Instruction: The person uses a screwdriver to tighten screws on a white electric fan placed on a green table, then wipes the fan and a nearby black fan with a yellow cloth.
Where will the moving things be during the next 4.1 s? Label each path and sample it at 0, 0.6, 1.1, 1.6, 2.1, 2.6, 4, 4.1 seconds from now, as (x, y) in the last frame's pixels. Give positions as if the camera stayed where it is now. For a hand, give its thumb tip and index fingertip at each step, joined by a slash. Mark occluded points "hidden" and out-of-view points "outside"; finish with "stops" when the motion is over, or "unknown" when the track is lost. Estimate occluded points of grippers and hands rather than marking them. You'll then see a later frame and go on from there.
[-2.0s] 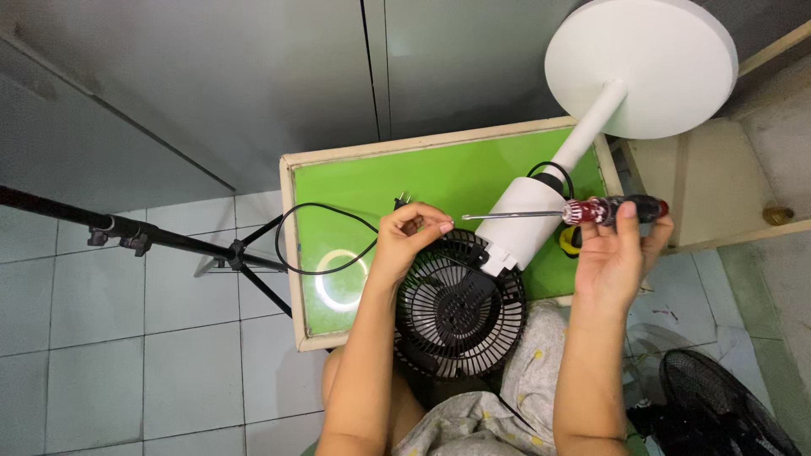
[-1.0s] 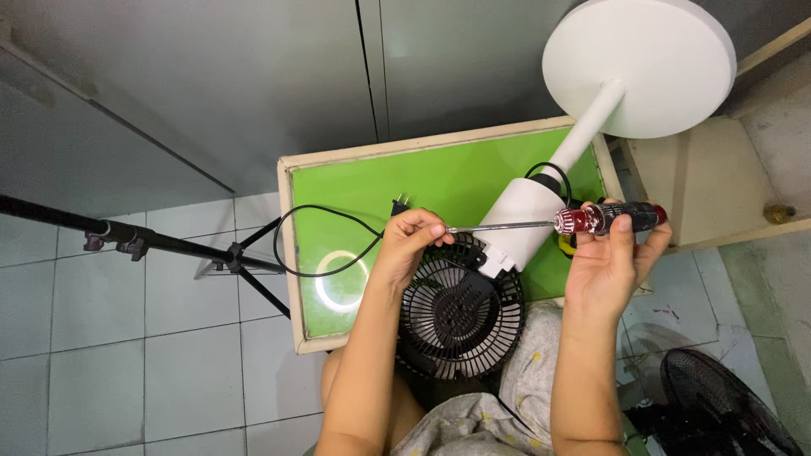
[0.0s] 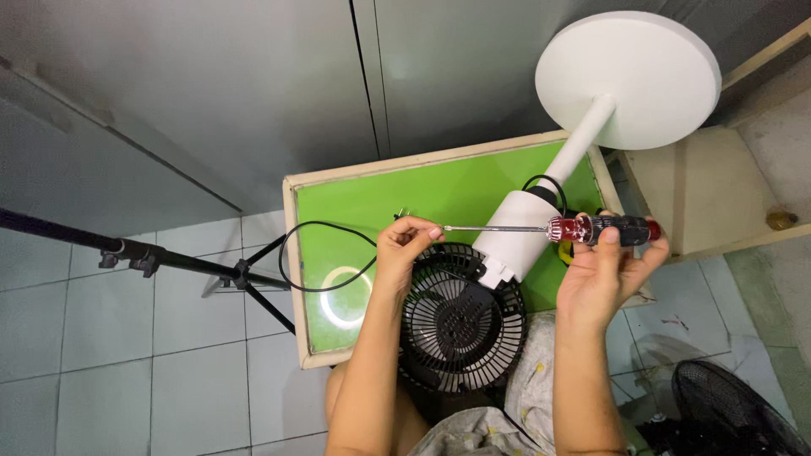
red and black screwdriver: (573, 229) (566, 226) (570, 234) (543, 235) (489, 242) (470, 242) (479, 229) (481, 233)
small metal screw: (446, 228) (443, 230) (456, 247) hidden hidden hidden hidden hidden
left hand: (436, 232)/(434, 229) (436, 235)/(433, 227) (443, 246)/(436, 230) (436, 237)/(424, 238) (432, 243)/(430, 250) (431, 245)/(430, 252) (475, 253)/(470, 222) (476, 246)/(466, 222)
right hand: (611, 233)/(645, 225) (601, 226)/(627, 215) (608, 225)/(608, 220) (542, 244)/(606, 215) (479, 258)/(519, 223) (460, 256)/(488, 230) (466, 237)/(481, 215) (457, 221)/(486, 213)

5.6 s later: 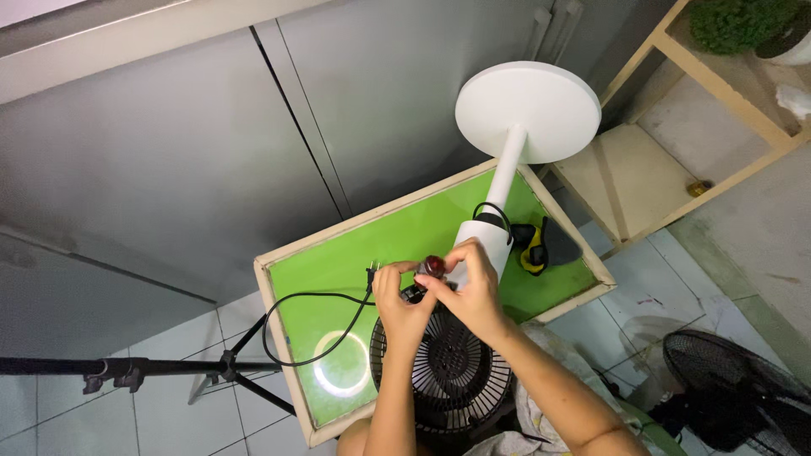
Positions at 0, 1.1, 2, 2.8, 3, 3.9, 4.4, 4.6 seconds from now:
red and black screwdriver: (431, 269) (423, 277) (422, 283) (427, 279) (423, 273) (414, 273) (417, 283) (423, 282)
right hand: (419, 272)/(446, 254) (426, 293)/(423, 257) (429, 307)/(429, 266) (408, 290)/(432, 251) (424, 290)/(425, 259) (422, 284)/(410, 255) (409, 294)/(412, 265) (407, 290)/(421, 256)

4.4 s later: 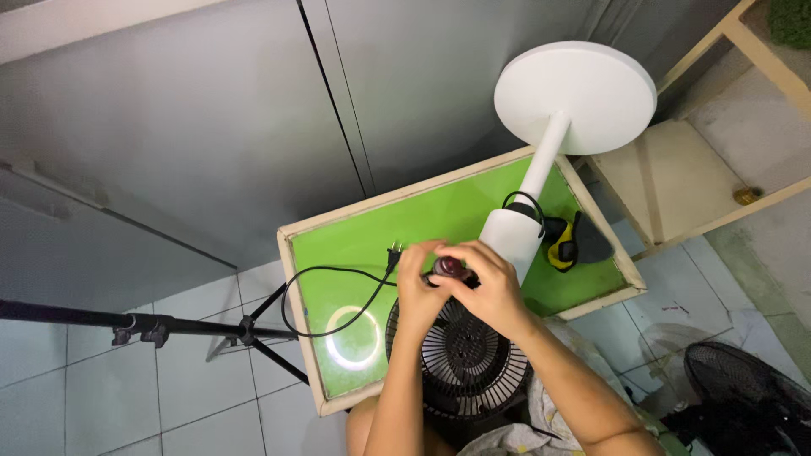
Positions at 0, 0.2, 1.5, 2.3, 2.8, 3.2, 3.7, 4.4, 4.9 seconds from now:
red and black screwdriver: (449, 269) (455, 268) (447, 260) (437, 261) (439, 266) (436, 260) (438, 265) (433, 262) (429, 262)
right hand: (439, 280)/(445, 250) (437, 275)/(456, 242) (448, 275)/(448, 247) (435, 270)/(435, 244) (439, 278)/(428, 251) (432, 264)/(438, 240) (436, 276)/(436, 247) (430, 273)/(434, 245) (421, 267)/(435, 244)

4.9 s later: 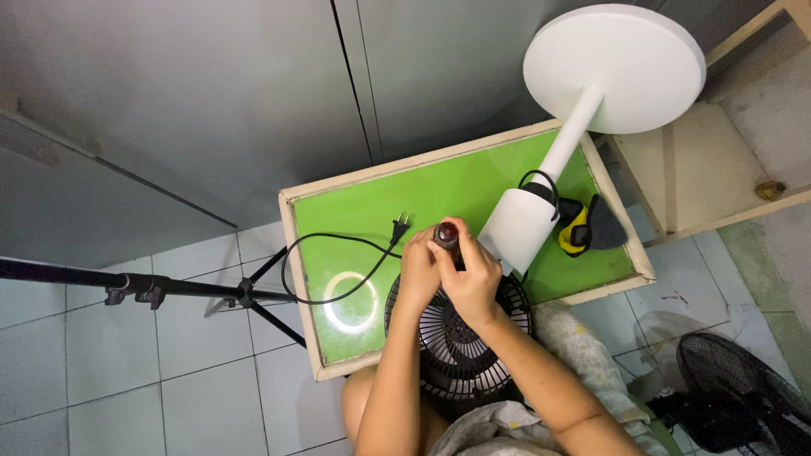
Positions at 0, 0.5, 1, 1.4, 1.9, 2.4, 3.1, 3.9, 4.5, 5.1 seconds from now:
red and black screwdriver: (445, 236) (445, 235) (486, 217) (643, 235) (629, 240) (617, 239) (627, 241) stops
yellow and grey cloth: (588, 225) (588, 225) (588, 225) (588, 225) (588, 225) (585, 223) (568, 290) (522, 240) (504, 243) (538, 252)
black power cord with plug: (337, 262) (337, 262) (337, 262) (337, 262) (337, 262) (337, 262) (337, 262) (337, 262) (337, 262) (375, 294)
left hand: (449, 244)/(447, 231) (449, 242)/(446, 229) (461, 255)/(448, 233) (459, 246)/(441, 231) (544, 267)/(536, 236) (594, 271)/(586, 254) (557, 285)/(556, 268) (499, 286)/(460, 261) (492, 291)/(464, 272) (519, 300)/(511, 290)
right hand: (434, 240)/(452, 218) (432, 238)/(452, 218) (479, 227)/(488, 202) (692, 237)/(682, 235) (665, 259)/(650, 255) (646, 250)/(638, 258) (578, 285)/(571, 263) (480, 266)/(477, 248) (485, 271)/(483, 253) (543, 261)/(555, 233)

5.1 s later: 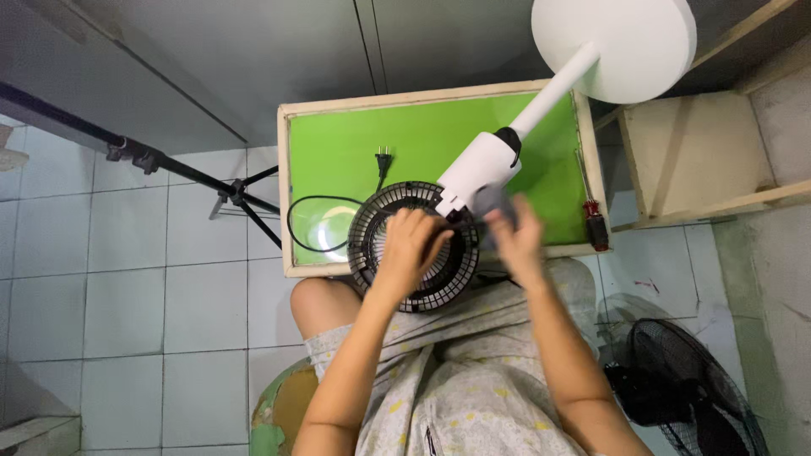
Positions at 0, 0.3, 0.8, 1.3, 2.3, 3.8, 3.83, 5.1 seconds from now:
yellow and grey cloth: (492, 204) (562, 204) (577, 188) (570, 189) (553, 203) (536, 200) (531, 198) (466, 141)
black power cord with plug: (336, 219) (447, 227) (518, 202) (515, 222) (514, 222) (581, 241) (583, 243) (557, 206)
left hand: (449, 238)/(443, 226) (427, 239)/(423, 238) (430, 238)/(428, 229) (447, 247)/(450, 232) (442, 247)/(434, 239) (453, 227)/(444, 199) (453, 229)/(445, 198) (450, 188)/(437, 181)
right hand: (489, 210)/(513, 188) (550, 205)/(569, 201) (582, 179)/(580, 184) (599, 173)/(586, 186) (584, 189)/(570, 200) (557, 207)/(538, 196) (531, 214)/(517, 200) (481, 152)/(478, 137)

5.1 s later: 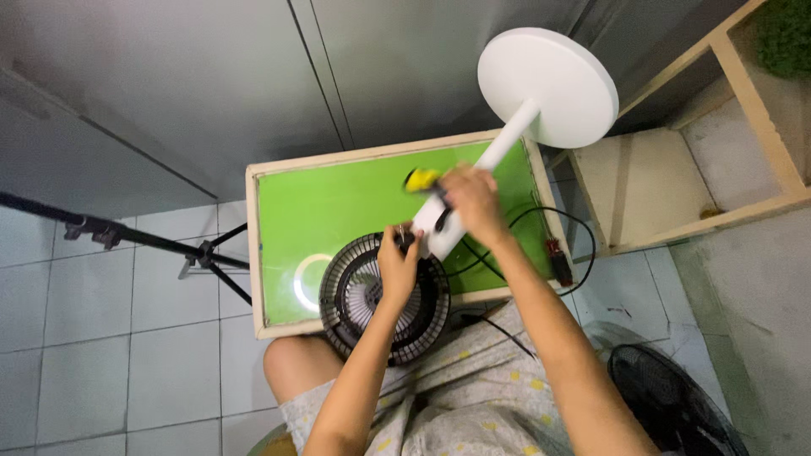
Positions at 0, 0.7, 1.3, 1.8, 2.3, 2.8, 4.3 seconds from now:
white electric stand fan: (446, 218) (446, 218) (442, 222) (444, 224) (446, 196) (450, 213) (447, 195)
yellow and grey cloth: (433, 187) (484, 188) (486, 237) (530, 165) (548, 218) (565, 247) (538, 204)
black power cord with plug: (526, 241) (520, 245) (484, 264) (481, 259) (475, 252) (475, 259) (446, 231)
left hand: (421, 233)/(408, 227) (415, 234)/(407, 229) (312, 289)/(322, 290) (313, 302)/(329, 299) (263, 277)/(284, 273) (256, 261)/(281, 246) (308, 222)/(299, 219)
right hand: (448, 197)/(444, 183) (499, 211)/(494, 198) (487, 214)/(479, 170) (483, 186)/(476, 175) (521, 187)/(514, 169) (528, 223)/(535, 205) (498, 195)/(495, 180)

